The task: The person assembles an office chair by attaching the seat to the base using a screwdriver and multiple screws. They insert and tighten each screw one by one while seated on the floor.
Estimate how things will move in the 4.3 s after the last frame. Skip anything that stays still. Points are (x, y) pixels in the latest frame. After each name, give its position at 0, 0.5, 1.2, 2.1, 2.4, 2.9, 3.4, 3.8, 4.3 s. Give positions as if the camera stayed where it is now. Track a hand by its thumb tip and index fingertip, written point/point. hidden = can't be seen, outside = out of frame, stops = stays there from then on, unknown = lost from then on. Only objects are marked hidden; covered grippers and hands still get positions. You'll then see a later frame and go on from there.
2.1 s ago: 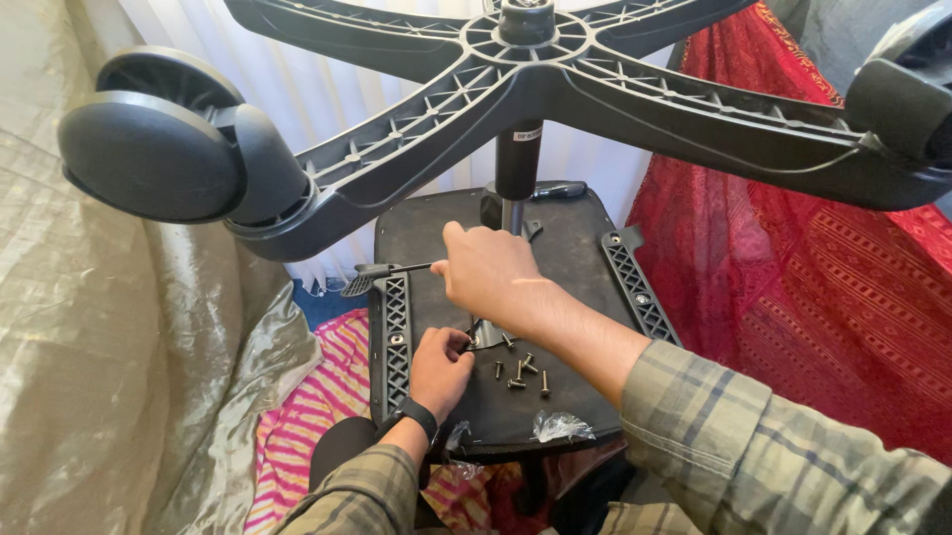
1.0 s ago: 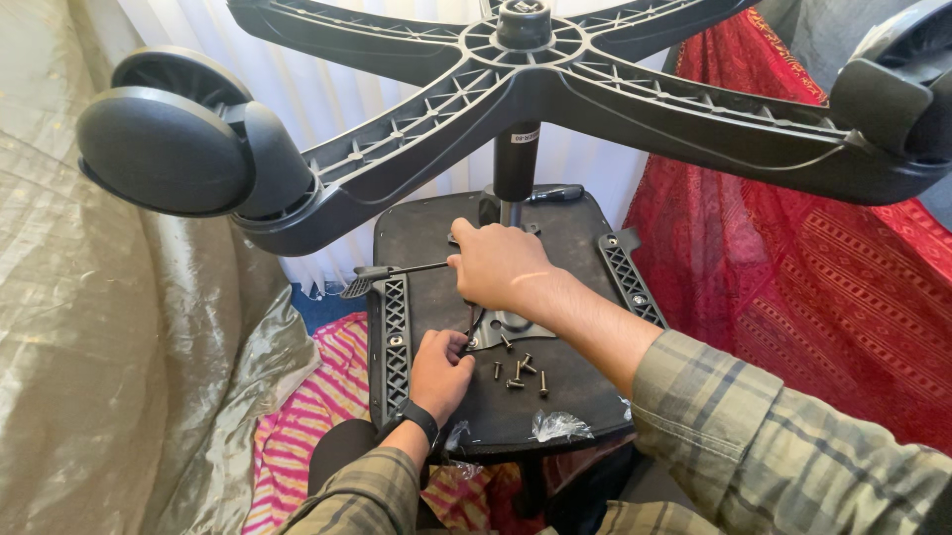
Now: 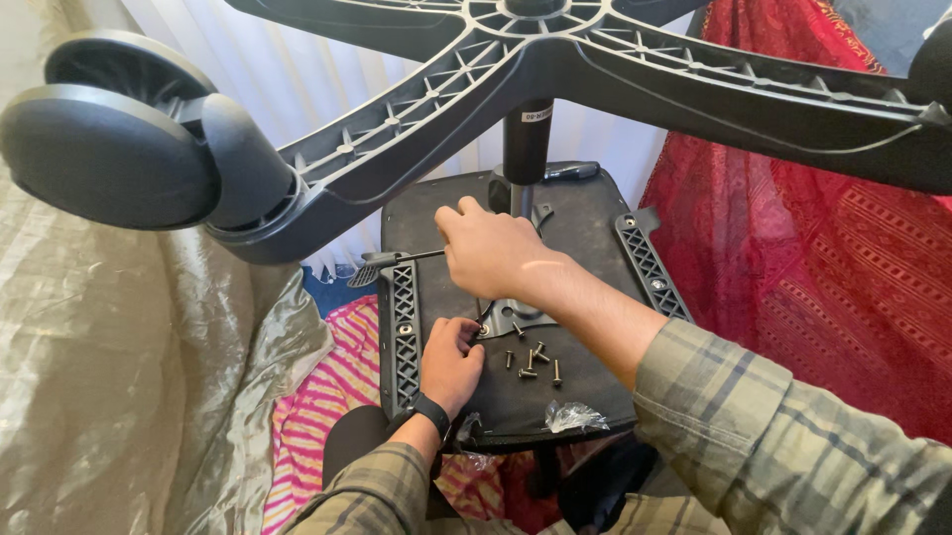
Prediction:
right hand: (451, 249)/(454, 236) (469, 243)/(477, 223) (451, 258)/(471, 243) (459, 255)/(470, 241) (466, 237)/(479, 220) (474, 248)/(481, 229) (454, 256)/(469, 239) (453, 259)/(479, 249) (455, 259)/(482, 242)

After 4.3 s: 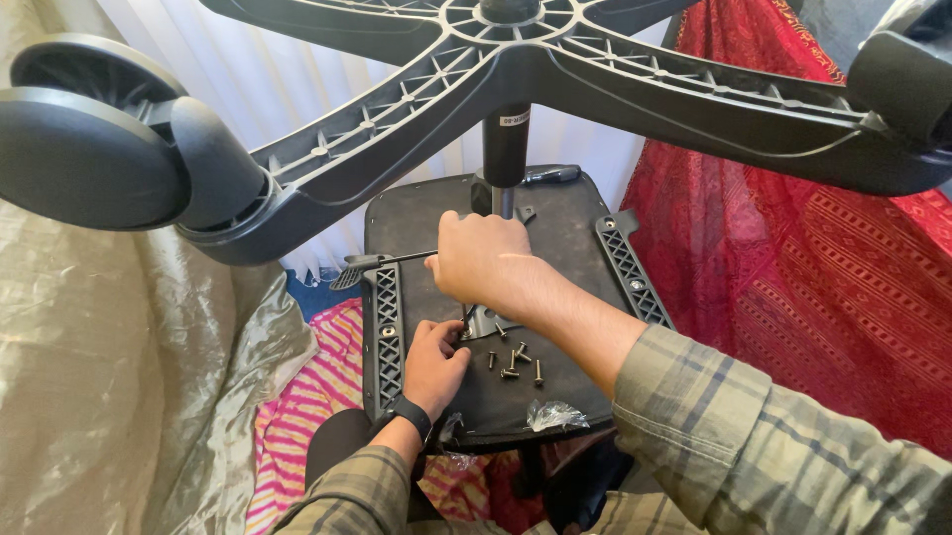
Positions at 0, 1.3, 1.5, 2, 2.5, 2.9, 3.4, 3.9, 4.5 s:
black-handled screwdriver: (470, 309) (473, 310) (469, 316) (482, 286) (475, 302) (471, 305) (469, 304) (463, 319) (579, 282)
right hand: (436, 263)/(463, 246) (447, 267)/(460, 248) (428, 267)/(448, 252) (462, 250)/(490, 237) (458, 274)/(453, 243) (451, 278)/(457, 247) (449, 269)/(464, 242) (449, 284)/(450, 260) (603, 275)/(603, 283)

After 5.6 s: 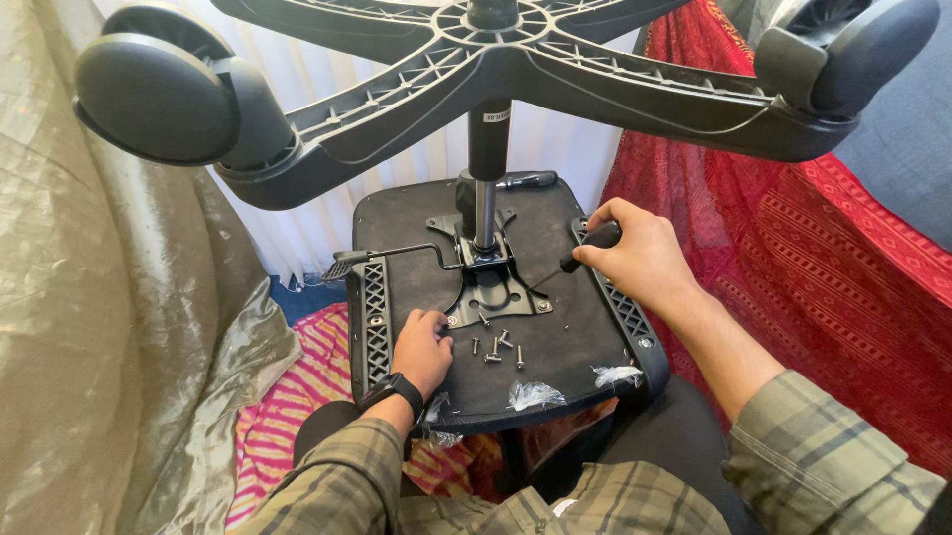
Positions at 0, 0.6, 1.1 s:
left hand: (448, 339)/(446, 323) (441, 340)/(437, 340) (442, 354)/(434, 342)
right hand: (579, 253)/(596, 230) (580, 242)/(603, 214) (561, 247)/(570, 227)

